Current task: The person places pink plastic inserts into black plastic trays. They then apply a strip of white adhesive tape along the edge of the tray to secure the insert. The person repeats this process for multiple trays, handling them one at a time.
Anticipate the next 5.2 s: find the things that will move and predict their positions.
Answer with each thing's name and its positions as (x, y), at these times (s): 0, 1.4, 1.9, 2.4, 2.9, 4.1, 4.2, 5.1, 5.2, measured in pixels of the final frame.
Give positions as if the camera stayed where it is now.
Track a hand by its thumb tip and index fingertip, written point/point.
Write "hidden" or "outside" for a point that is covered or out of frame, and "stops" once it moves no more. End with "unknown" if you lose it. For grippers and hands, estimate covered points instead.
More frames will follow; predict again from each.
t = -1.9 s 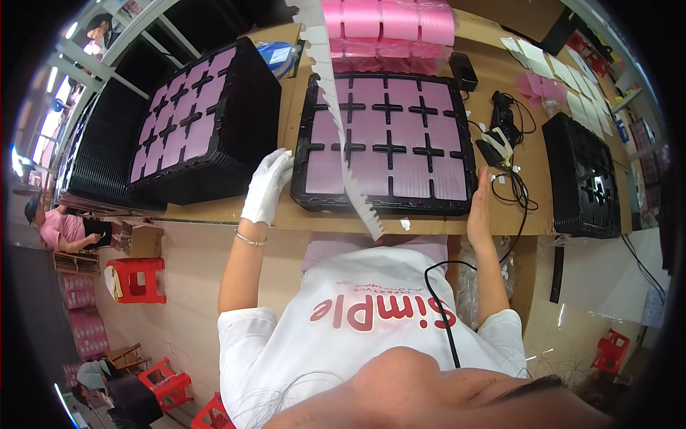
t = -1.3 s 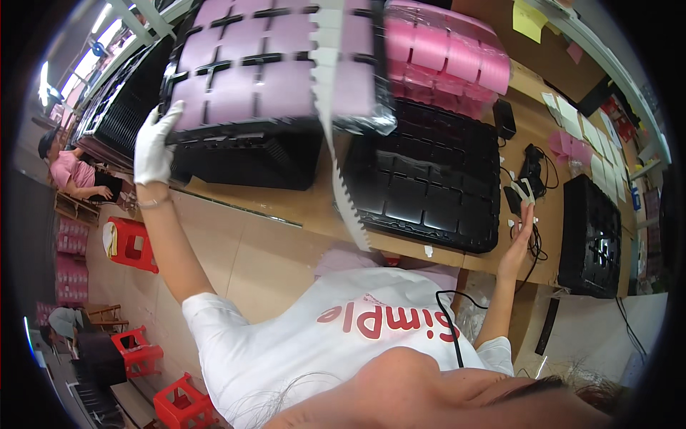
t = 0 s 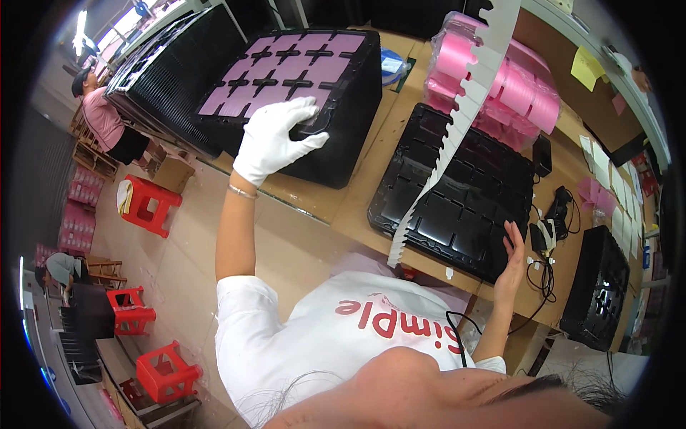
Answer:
white adhesive tape strip: (463, 118) (385, 140) (385, 141) (374, 145) (345, 155) (344, 161) (346, 154) (404, 135) (405, 135)
small white tape tab: hidden hidden hidden (402, 208) (397, 208) (401, 216) (421, 211) hidden hidden
left hand: (316, 133)/(313, 112) (408, 192)/(400, 199) (409, 195)/(401, 200) (406, 189)/(403, 196) (381, 199)/(376, 202) (380, 195)/(377, 196) (385, 196)/(385, 196) (432, 198)/(431, 203) (431, 197)/(430, 203)
right hand: (520, 251)/(512, 224) (429, 125)/(431, 124) (428, 134)/(430, 132) (404, 212)/(407, 208) (400, 206)/(404, 203) (407, 213)/(406, 213) (421, 204)/(417, 200) (519, 175)/(520, 176) (517, 170)/(519, 171)

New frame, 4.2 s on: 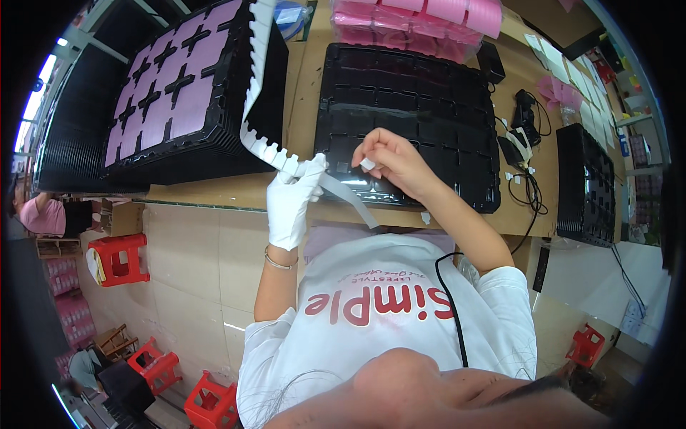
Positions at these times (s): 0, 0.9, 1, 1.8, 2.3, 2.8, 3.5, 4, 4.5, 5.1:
white adhesive tape strip: (253, 139) (351, 77) (352, 75) (383, 80) (426, 104) (442, 103) (414, 46) stops
small white tape tab: hidden (466, 89) (461, 84) (448, 158) hidden hidden hidden hidden hidden hidden
left hand: (321, 163)/(321, 161) (376, 145)/(377, 150) (374, 144)/(375, 150) (397, 158)/(389, 152) (417, 159)/(413, 161) (421, 167)/(413, 169) (308, 195)/(298, 195) (404, 49)/(387, 52) (400, 52)/(388, 59) (445, 31)/(446, 12)
right hand: (364, 157)/(358, 153) (470, 88)/(471, 89) (464, 82)/(467, 83) (451, 151)/(444, 147) (447, 191)/(449, 189) (473, 178)/(477, 177) (526, 268)/(527, 269) (461, 30)/(463, 20) (435, 14)/(445, 9) outside

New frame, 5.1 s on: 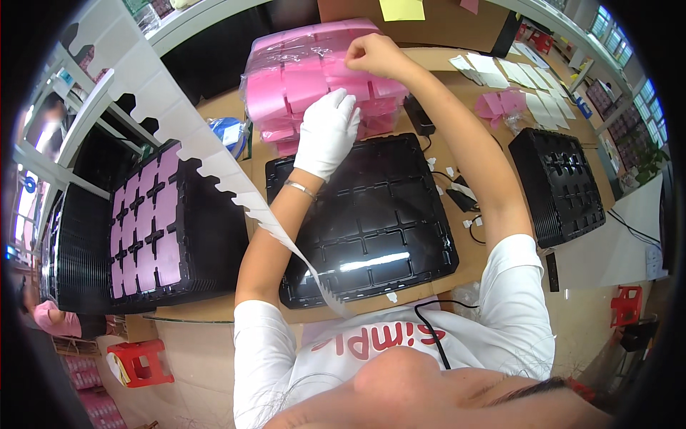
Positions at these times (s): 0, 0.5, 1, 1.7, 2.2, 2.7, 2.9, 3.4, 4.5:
pink slotted insert sheet: (319, 73) (322, 84) (338, 113) (357, 207) (357, 214) (356, 213) (146, 224) stops
left hand: (358, 115)/(353, 95) (337, 87)/(331, 67) (239, 152)/(267, 140) (296, 261)/(287, 285) (298, 259)/(287, 283) (293, 256)/(270, 255) (289, 208)/(278, 195) (295, 195)/(283, 175) (270, 263)/(277, 264)
right hand: (347, 59)/(350, 59) (348, 92)/(351, 86) (412, 131)/(410, 131) (428, 240)/(441, 242) (432, 233)/(443, 235) (439, 225)/(449, 219) (438, 171)/(439, 160) (414, 165)/(414, 146) (451, 242)/(455, 214)

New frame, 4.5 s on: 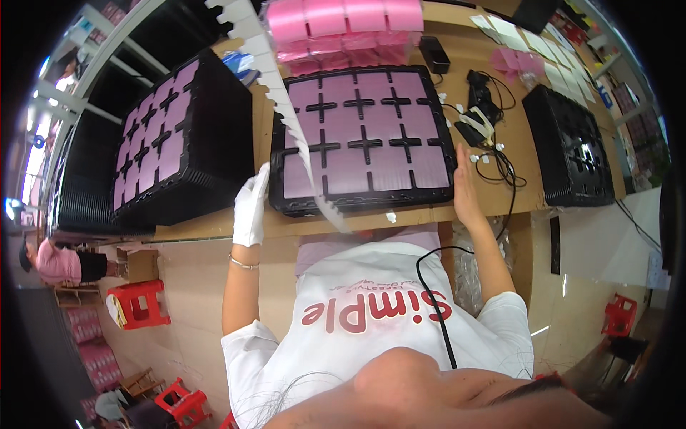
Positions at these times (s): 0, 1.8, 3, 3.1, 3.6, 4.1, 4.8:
white adhesive tape strip: (281, 102) (281, 102) (242, 125) (236, 124) (247, 116) (252, 117) (243, 145)
small white tape tab: hidden hidden (318, 195) (314, 197) (303, 98) (301, 109) hidden
left hand: (269, 170)/(277, 175) (193, 156)/(185, 134) (302, 168)/(309, 172) (298, 166)/(304, 169) (295, 161)/(298, 166) (294, 158)/(300, 165) (281, 184)/(279, 191)
right hand: (455, 169)/(461, 145) (424, 165)/(411, 133) (332, 204)/(325, 198) (329, 205)/(321, 199) (303, 96)/(308, 91) (305, 102)/(308, 101) (307, 196)/(309, 191)

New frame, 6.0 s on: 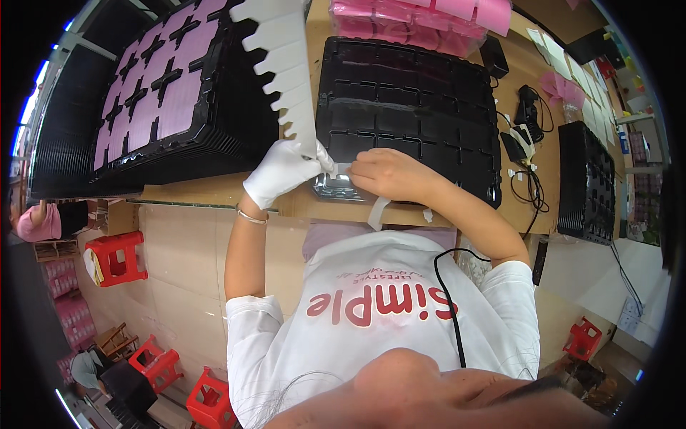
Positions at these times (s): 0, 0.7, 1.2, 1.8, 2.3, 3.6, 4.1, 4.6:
white adhesive tape strip: (300, 113) (357, 118) (323, 122) (309, 118) (333, 113) (284, 79) (285, 81) (360, 99)
small white tape tab: hidden hidden hidden hidden hidden (461, 81) (458, 133) hidden
left hand: (321, 165)/(326, 165) (344, 155)/(348, 155) (331, 175)/(327, 169) (328, 156)/(328, 151) (344, 139)/(342, 141) (360, 145)/(358, 141) (383, 153)/(380, 147) (407, 163)/(403, 158)
right hand: (367, 186)/(354, 177) (360, 182)/(362, 173) (348, 192)/(339, 176) (352, 186)/(344, 173) (356, 185)/(348, 170) (465, 78)/(469, 77) (464, 128)/(461, 123) (430, 172)/(422, 167)

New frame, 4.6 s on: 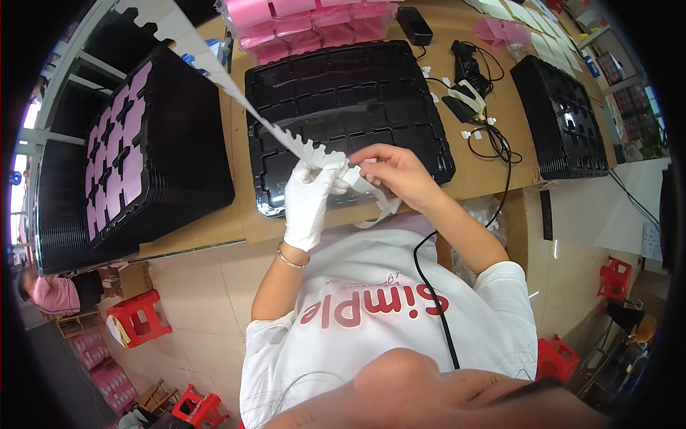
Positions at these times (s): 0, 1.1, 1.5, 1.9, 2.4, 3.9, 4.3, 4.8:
white adhesive tape strip: (263, 123) (270, 105) (249, 117) (186, 189) (163, 112) (165, 86) stops
small white tape tab: (354, 172) (421, 153) (479, 180) hidden hidden hidden hidden hidden
left hand: (336, 162)/(335, 159) (349, 171)/(348, 166) (342, 194)/(341, 192) (336, 242)/(336, 239) (345, 233)/(344, 229) (298, 72)/(288, 83) (320, 68)/(308, 72) (331, 4)/outside
right hand: (363, 163)/(355, 161) (424, 148)/(430, 147) (488, 180)/(489, 179) (512, 245)/(518, 245) (362, 9)/outside (342, 4)/outside outside outside

